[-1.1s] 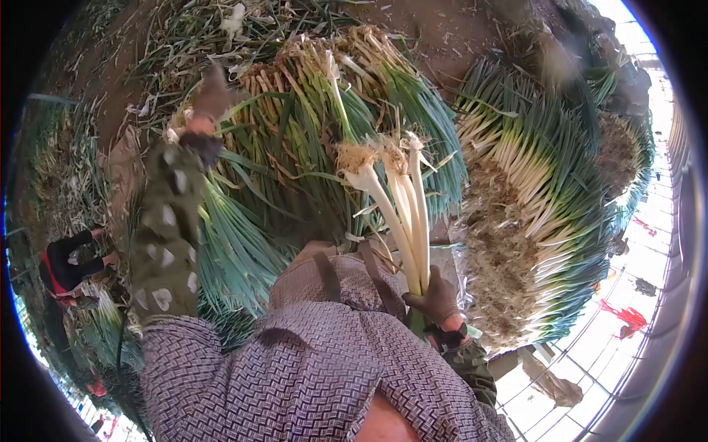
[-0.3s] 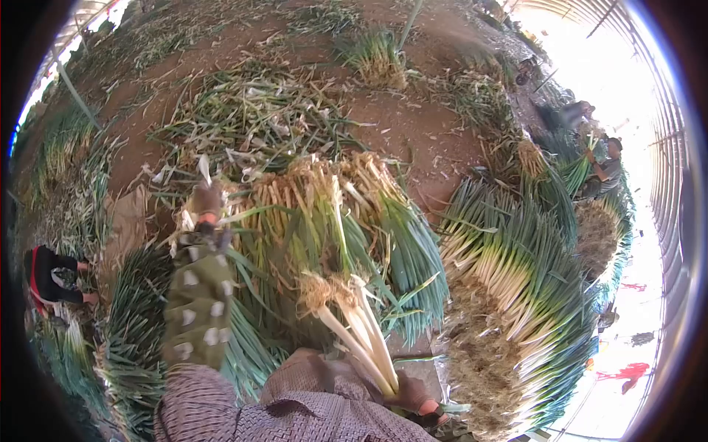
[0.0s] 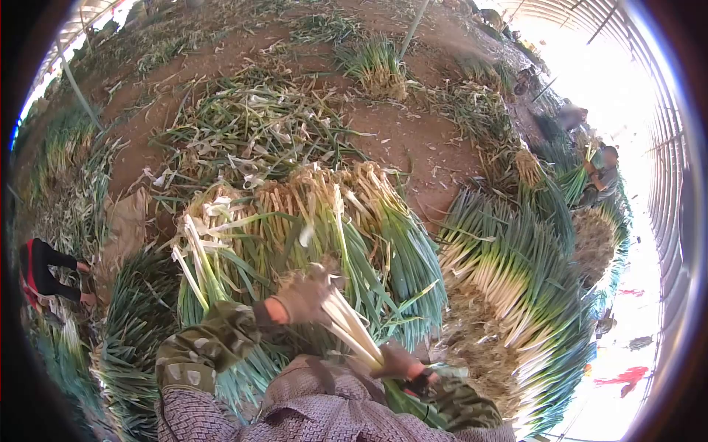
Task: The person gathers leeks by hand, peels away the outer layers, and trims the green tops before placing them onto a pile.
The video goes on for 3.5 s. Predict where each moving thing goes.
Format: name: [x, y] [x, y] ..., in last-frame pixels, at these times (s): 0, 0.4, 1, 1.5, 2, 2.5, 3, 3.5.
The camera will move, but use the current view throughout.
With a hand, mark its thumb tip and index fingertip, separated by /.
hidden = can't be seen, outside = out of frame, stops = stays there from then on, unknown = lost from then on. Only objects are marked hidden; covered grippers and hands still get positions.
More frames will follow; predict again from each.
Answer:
bunch of peeled leeks: [378, 362] [371, 343] [303, 310] [293, 270] [321, 294] [352, 300] [487, 282] [554, 317]
left hand: [328, 324]/[339, 275] [299, 362]/[317, 336] [293, 350]/[299, 353] [281, 305]/[291, 299] [323, 331]/[333, 334] [354, 325]/[363, 334] [459, 270]/[457, 268] [530, 322]/[522, 312]
right hand: [373, 375]/[380, 354] [360, 362]/[349, 336] [303, 335]/[311, 337] [284, 284]/[281, 284] [317, 331]/[322, 329] [356, 350]/[361, 329] [487, 332]/[498, 307] [537, 346]/[545, 352]

